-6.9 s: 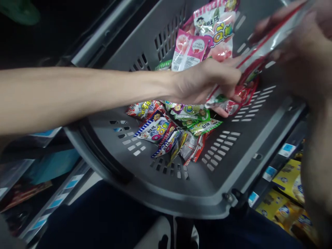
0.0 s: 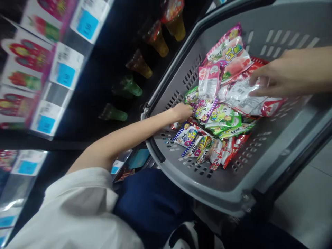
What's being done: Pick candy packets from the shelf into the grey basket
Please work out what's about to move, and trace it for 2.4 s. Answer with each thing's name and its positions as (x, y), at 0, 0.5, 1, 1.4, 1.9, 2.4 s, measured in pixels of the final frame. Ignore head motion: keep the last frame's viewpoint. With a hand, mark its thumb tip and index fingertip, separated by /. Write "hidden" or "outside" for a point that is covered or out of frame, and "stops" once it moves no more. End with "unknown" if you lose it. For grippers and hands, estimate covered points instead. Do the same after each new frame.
red QQ cola candy packet: (177, 124) (178, 121) (144, 75) (141, 73) (143, 43) (132, 57)
left hand: (185, 116)/(186, 116) (192, 110)/(195, 107) (177, 50)/(181, 51) (175, 44)/(174, 43) (162, 36)/(170, 54) (168, 47)/(169, 51)
right hand: (252, 57)/(261, 69) (246, 95)/(248, 88) (192, 94)/(198, 83) (192, 93)/(196, 81) (194, 82)/(202, 60) (206, 70)/(197, 70)

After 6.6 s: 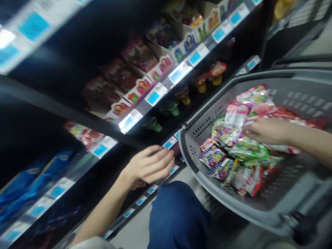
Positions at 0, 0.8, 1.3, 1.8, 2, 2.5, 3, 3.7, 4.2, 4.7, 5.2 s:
purple grape QQ candy packet: (229, 137) (229, 137) (229, 137) (233, 129) (240, 114) (242, 96) (243, 88) (242, 87) (223, 105) (224, 105) (253, 71)
left hand: (168, 166)/(171, 160) (236, 130)/(241, 132) (241, 136)/(247, 136) (237, 117)/(245, 116) (241, 100)/(251, 98) (247, 74)/(240, 79) (236, 71)/(228, 72) (227, 71)/(226, 72) (220, 78)/(229, 71) (220, 78)/(230, 72) (225, 73)/(228, 68)

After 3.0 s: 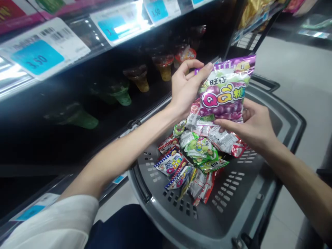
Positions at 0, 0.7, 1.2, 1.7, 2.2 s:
purple grape QQ candy packet: (225, 91) (222, 88) (195, 111) (195, 112) (244, 65)
left hand: (212, 60)/(202, 60) (201, 56)/(199, 59) (190, 64)/(203, 58) (190, 64)/(203, 61) (198, 59)/(202, 52)
right hand: (213, 126)/(219, 106) (214, 122)/(223, 105) (208, 138)/(205, 146) (212, 140)/(201, 147) (241, 100)/(246, 95)

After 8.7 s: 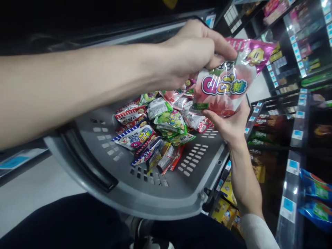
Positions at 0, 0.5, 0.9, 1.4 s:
pink peach QQ candy packet: (228, 80) (230, 79) (229, 77) (239, 72)
left hand: (215, 65)/(234, 58) (214, 67)/(230, 59) (223, 68)/(228, 56) (241, 60)/(236, 86)
right hand: (203, 108)/(220, 87) (203, 107)/(219, 91) (205, 104)/(221, 91) (197, 115)/(202, 99)

